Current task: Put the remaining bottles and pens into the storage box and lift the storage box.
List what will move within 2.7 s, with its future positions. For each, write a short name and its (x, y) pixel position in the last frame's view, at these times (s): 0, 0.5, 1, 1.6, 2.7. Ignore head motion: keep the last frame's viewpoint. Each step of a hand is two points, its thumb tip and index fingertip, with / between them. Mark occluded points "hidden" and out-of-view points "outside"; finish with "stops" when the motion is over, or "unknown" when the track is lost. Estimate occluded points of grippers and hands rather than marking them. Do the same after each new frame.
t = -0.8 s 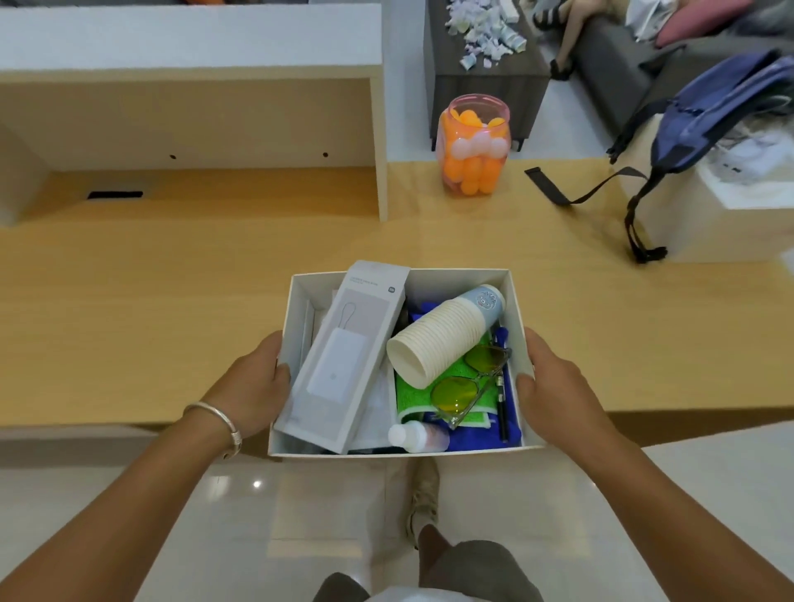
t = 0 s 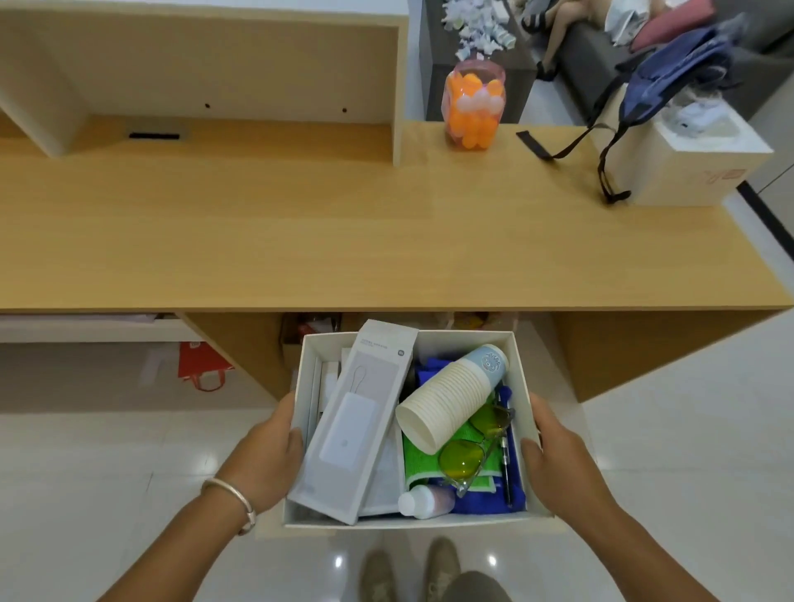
white storage box filled with items: (413, 428) (414, 448) (406, 438) (401, 400) (402, 372)
left hand: (305, 427)/(317, 394) (342, 450)/(344, 425) (359, 438)/(357, 420) (365, 397)/(363, 382) (364, 367)/(368, 371)
right hand: (523, 438)/(511, 396) (485, 454)/(479, 426) (453, 440)/(448, 423) (437, 398)/(441, 388) (437, 371)/(437, 364)

